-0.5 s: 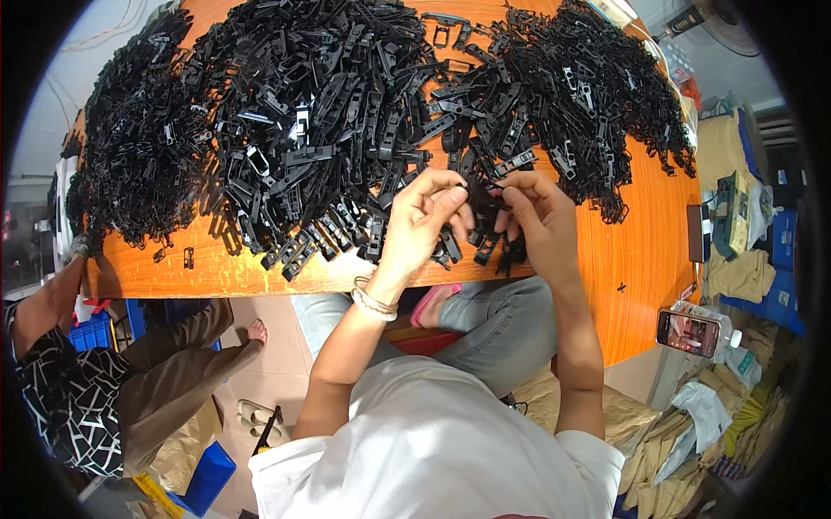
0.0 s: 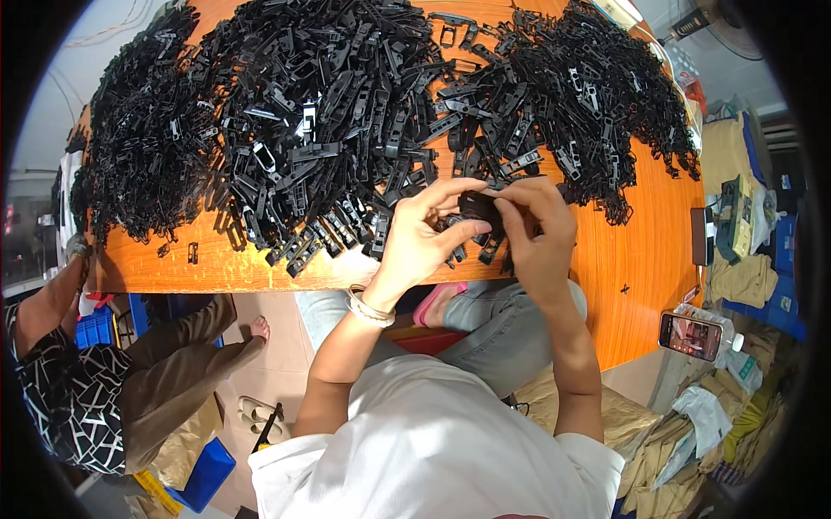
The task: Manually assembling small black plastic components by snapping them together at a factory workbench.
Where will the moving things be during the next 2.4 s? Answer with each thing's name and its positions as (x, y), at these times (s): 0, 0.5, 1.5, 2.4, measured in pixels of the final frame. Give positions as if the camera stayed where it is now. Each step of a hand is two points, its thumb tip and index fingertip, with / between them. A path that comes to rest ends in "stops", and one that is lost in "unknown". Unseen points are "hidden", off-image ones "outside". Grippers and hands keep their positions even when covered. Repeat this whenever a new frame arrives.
stack of black plastic clips: (480, 208) (504, 205) (495, 195) (464, 200)
black plastic clip piece: hidden hidden (490, 180) (460, 194)
left hand: (484, 230)/(482, 179) (464, 161)/(461, 153) (470, 161)/(470, 191) (478, 210)/(479, 205)
right hand: (505, 204)/(501, 195) (513, 222)/(517, 211) (515, 193)/(511, 191) (487, 212)/(491, 200)

